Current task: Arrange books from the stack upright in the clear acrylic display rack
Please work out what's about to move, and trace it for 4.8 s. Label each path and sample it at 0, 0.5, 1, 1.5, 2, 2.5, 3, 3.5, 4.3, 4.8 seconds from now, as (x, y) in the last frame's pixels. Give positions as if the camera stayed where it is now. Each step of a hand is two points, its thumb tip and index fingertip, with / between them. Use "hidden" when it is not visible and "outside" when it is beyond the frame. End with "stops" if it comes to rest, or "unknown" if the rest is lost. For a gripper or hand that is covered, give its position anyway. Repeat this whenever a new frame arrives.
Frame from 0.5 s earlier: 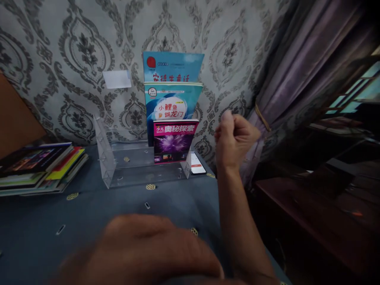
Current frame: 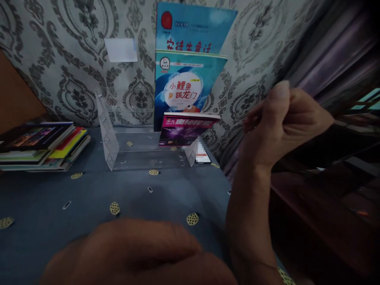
pink and purple book: (185, 131) (185, 131) (182, 125) (177, 127) stops
dark navy book with tank cover: (34, 136) (34, 136) (34, 136) (34, 136) (34, 136) (34, 136) (34, 136) (34, 136) (21, 141) (14, 143)
right hand: (286, 80)/(248, 121) (213, 112)/(221, 102) (204, 118)/(204, 120) (199, 117)/(197, 123) (196, 119)/(194, 122) (194, 122)/(192, 125) (198, 117)/(197, 123) (153, 140)/(162, 149) (110, 208)/(117, 209) (111, 206)/(117, 209)

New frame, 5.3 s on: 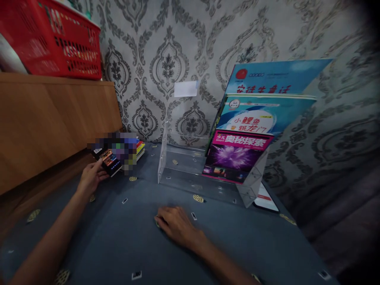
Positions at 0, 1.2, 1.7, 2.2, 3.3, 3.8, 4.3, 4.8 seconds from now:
dark navy book with tank cover: (110, 157) (118, 202) (117, 205) (152, 243) (162, 247) (182, 245) (187, 244) (185, 241)
thin blue booklet with circular design: hidden (104, 166) (106, 173) (109, 188) stops
left hand: (103, 161)/(100, 163) (113, 189)/(109, 185) (103, 190)/(101, 188) (132, 220)/(133, 219) (131, 221)/(133, 204) (176, 244)/(173, 216) (177, 216)/(180, 210) (177, 216)/(180, 209)
right hand: (157, 218)/(161, 224) (157, 217)/(162, 224) (157, 216)/(162, 224) (162, 208)/(159, 212) (167, 212)/(163, 205) (191, 212)/(187, 205) (193, 225)/(187, 215) (203, 217)/(196, 211)

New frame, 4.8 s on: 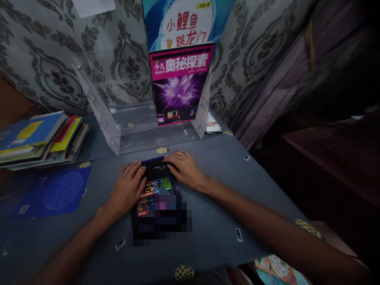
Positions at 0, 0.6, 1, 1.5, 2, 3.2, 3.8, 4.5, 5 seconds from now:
dark navy book with tank cover: (155, 195) (155, 194) (157, 190) (157, 191) (152, 197) (156, 185) (154, 184) (153, 180) (154, 170)
left hand: (145, 177)/(147, 169) (167, 205)/(176, 191) (178, 235)/(182, 211) (176, 234)/(183, 216) (145, 215)/(149, 198) (153, 215)/(157, 195) (147, 212)/(156, 198) (141, 206)/(150, 199) (112, 185)/(109, 169)
right hand: (168, 165)/(162, 163) (169, 165)/(163, 163) (169, 165)/(163, 163) (169, 164)/(164, 161) (167, 173)/(169, 175) (172, 172)/(168, 173) (173, 185)/(174, 188) (174, 195)/(167, 186) (185, 173)/(177, 169)

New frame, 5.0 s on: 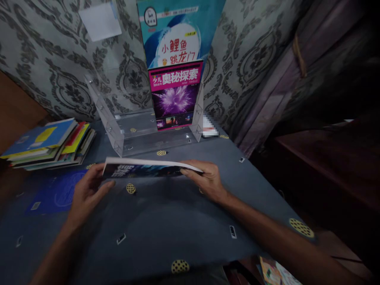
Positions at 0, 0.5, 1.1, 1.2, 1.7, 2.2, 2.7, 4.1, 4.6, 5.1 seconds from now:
dark navy book with tank cover: (152, 168) (154, 173) (157, 193) (157, 193) (159, 193) (155, 194) (148, 200) (143, 198) (145, 195) (148, 188)
left hand: (115, 180)/(113, 166) (122, 155)/(123, 160) (143, 160)/(141, 159) (142, 162)/(141, 159) (140, 168)/(144, 165) (140, 168)/(146, 164) (174, 181)/(165, 174) (173, 183)/(167, 176) (153, 231)/(168, 202) (159, 227)/(168, 201)
right hand: (179, 170)/(173, 167) (176, 168)/(172, 173) (172, 169)/(172, 160) (173, 168)/(173, 158) (174, 166)/(168, 156) (175, 166)/(168, 159) (178, 164)/(170, 160) (176, 167)/(171, 167) (176, 170)/(170, 169) (173, 173)/(166, 173)

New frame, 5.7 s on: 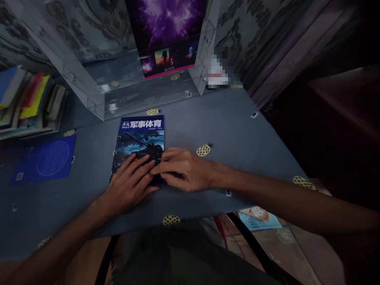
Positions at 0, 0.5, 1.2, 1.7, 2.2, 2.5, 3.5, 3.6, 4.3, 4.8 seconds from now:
dark navy book with tank cover: (139, 150) (139, 149) (140, 147) (139, 151) (139, 154) (139, 154) (139, 156) (139, 155) (139, 124) (141, 131)
left hand: (154, 184)/(162, 172) (151, 182)/(160, 175) (154, 183)/(158, 174) (141, 133)/(144, 123) (137, 129)/(140, 119) (136, 129)/(139, 119) unknown
right hand: (161, 172)/(152, 178) (163, 166)/(154, 174) (162, 183)/(155, 190) (161, 185)/(155, 188) (145, 151)/(140, 136) (145, 149)/(150, 123) (149, 164)/(148, 129) (149, 160)/(151, 123) (151, 113)/(147, 96) (156, 132)/(158, 108)

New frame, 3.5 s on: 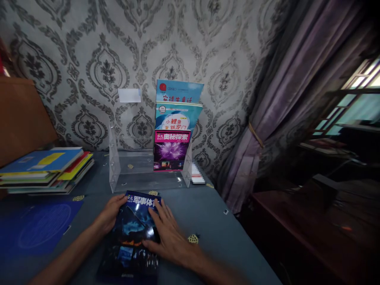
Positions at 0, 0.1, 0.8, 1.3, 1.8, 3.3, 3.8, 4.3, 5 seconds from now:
dark navy book with tank cover: (133, 235) (133, 234) (149, 203) (143, 208) (144, 208) (151, 171) (161, 170) (166, 183) (180, 139)
right hand: (143, 246)/(149, 207) (144, 241)/(152, 202) (161, 200)/(158, 187) (158, 212)/(160, 193) (158, 217)/(161, 196) (171, 171)/(171, 169) (177, 168)/(171, 169) (185, 185)/(186, 188) (202, 138)/(198, 133)

